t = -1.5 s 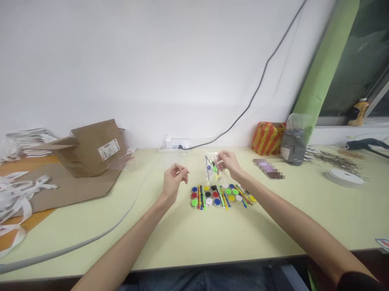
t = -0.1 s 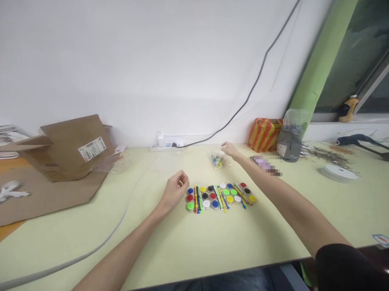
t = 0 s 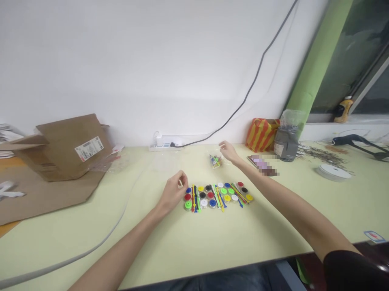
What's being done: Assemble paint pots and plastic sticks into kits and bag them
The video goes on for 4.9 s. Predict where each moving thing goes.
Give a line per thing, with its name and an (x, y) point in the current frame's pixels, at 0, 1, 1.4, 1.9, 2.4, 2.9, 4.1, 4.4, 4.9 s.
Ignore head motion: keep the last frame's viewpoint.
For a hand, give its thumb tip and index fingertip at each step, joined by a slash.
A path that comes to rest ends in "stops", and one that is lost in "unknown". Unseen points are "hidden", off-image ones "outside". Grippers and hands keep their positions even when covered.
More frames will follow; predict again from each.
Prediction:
red round plastic pot: (241, 184) (241, 184) (241, 182) (241, 177) (212, 178) (204, 179) (207, 181) stops
left hand: (187, 181)/(187, 183) (185, 183)/(194, 183) (186, 183)/(195, 181) (187, 181)/(195, 179) (209, 184)/(209, 178) (201, 185)/(200, 182) (202, 187)/(203, 183) stops
right hand: (222, 153)/(219, 147) (234, 178)/(236, 179) (239, 184)/(239, 183) (241, 177)/(240, 178) (212, 179)/(214, 177) (236, 187)/(236, 188) (241, 193)/(241, 192) (240, 191)/(241, 191) (236, 190)/(243, 189)

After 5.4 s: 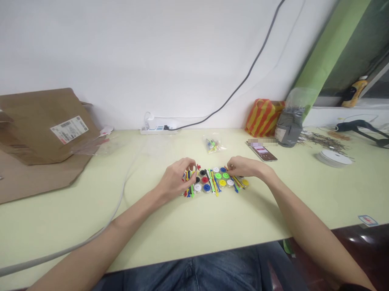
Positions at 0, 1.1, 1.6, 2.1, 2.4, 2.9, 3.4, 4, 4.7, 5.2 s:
red plastic stick: (238, 183) (238, 183) (237, 179) (229, 168) (228, 166) (229, 169) (234, 168) (233, 168) (207, 166) (201, 168)
right hand: (230, 175)/(237, 175) (233, 176)/(231, 175) (229, 174)/(231, 175) (229, 168)/(229, 170) (229, 166)/(229, 169) (230, 171)/(234, 173) (231, 171)/(233, 171) (229, 169)/(235, 172) (200, 162)/(205, 169) (203, 165)/(201, 166)

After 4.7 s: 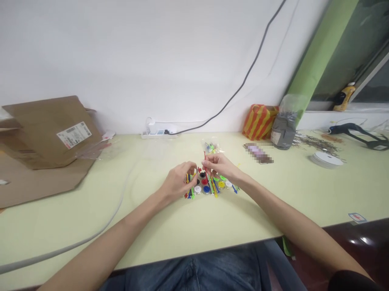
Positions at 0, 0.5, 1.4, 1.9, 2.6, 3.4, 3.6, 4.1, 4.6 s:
red plastic stick: (207, 167) (204, 168) (203, 166) (201, 170) (199, 173) (203, 163) stops
left hand: (196, 175)/(197, 172) (197, 176)/(197, 170) (197, 174)/(199, 168) (198, 179)/(197, 180) (197, 178)/(194, 183) (188, 167)/(195, 163) (188, 167)/(195, 162) (189, 168)/(195, 164) (192, 169)/(197, 166)
right hand: (200, 164)/(205, 171) (203, 167)/(201, 168) (204, 166)/(205, 168) (202, 171)/(206, 177) (200, 174)/(206, 181) (206, 162)/(205, 164) (215, 156)/(210, 156) (237, 173)/(238, 171) (239, 173)/(239, 172)

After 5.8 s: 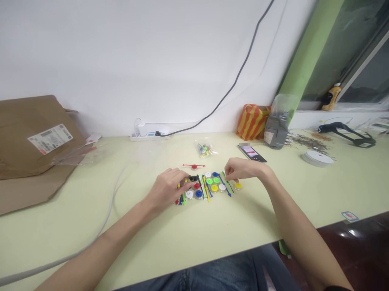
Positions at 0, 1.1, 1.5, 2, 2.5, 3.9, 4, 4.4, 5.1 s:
black round plastic pot: (191, 178) (191, 178) (192, 179) (191, 180) (189, 176) (193, 167) stops
black plastic stick: (229, 183) (211, 169) (195, 175) (193, 177) (191, 171) (193, 166) stops
left hand: (193, 183)/(188, 182) (191, 183)/(189, 181) (192, 184)/(190, 183) (191, 184)/(188, 185) (192, 182)/(187, 182) (172, 172)/(178, 173) (173, 173)/(179, 174) (176, 174)/(181, 176) (180, 176)/(186, 179)
right hand: (227, 180)/(232, 182) (212, 176)/(219, 178) (195, 183)/(200, 187) (196, 180)/(203, 186) (192, 177)/(198, 182) (196, 162)/(196, 163) (203, 161)/(202, 163) (216, 173)/(216, 175) (217, 171)/(215, 172)

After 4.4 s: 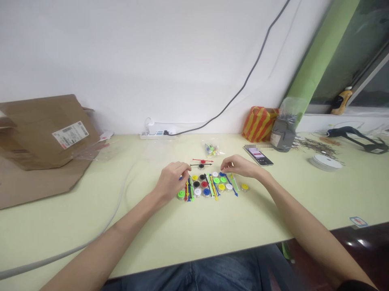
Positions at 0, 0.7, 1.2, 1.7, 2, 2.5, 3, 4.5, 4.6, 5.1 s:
blue round plastic pot: (222, 174) (222, 171) (202, 176) (201, 175) (201, 175) (201, 174) (199, 175) (202, 178) (202, 179) (209, 157)
blue plastic stick: (232, 185) (232, 185) (232, 185) (232, 185) (232, 185) (229, 175) (218, 163) (204, 178) (204, 178) (208, 155)
left hand: (186, 171)/(190, 173) (189, 173)/(194, 177) (205, 181)/(203, 177) (201, 179)/(200, 177) (201, 179)/(198, 178) (201, 179)/(197, 180) (200, 179)/(196, 181) (201, 182)/(201, 183) (201, 181)/(200, 182) (194, 171)/(196, 164)
right hand: (223, 172)/(223, 174) (224, 170)/(222, 172) (204, 176)/(204, 176) (232, 181)/(232, 182) (232, 182)/(231, 184) (229, 173)/(229, 175) (218, 162)/(218, 163) (203, 176)/(206, 182) (203, 174)/(206, 180) (206, 158)/(208, 161)

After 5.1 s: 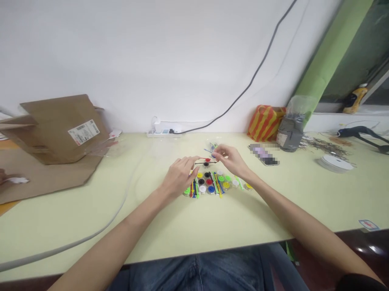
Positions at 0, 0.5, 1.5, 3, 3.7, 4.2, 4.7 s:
blue round plastic pot: (214, 155) (204, 166) (207, 162) stops
blue plastic stick: (213, 153) (203, 165) (207, 161) stops
green round plastic pot: (228, 179) (228, 178) (227, 177) (209, 173) (203, 171) stops
green plastic stick: (240, 182) (240, 182) (240, 182) hidden (240, 180) (239, 178) (235, 171)
left hand: (198, 168)/(200, 161) (189, 168)/(200, 162) (192, 169)/(202, 164) (211, 180)/(210, 172) (204, 175)/(205, 173) stops
right hand: (210, 156)/(212, 159) (203, 166)/(205, 167) (230, 180)/(230, 178) (211, 175)/(211, 175) (239, 179)/(241, 179) (236, 176)/(236, 176) (230, 167)/(232, 166)

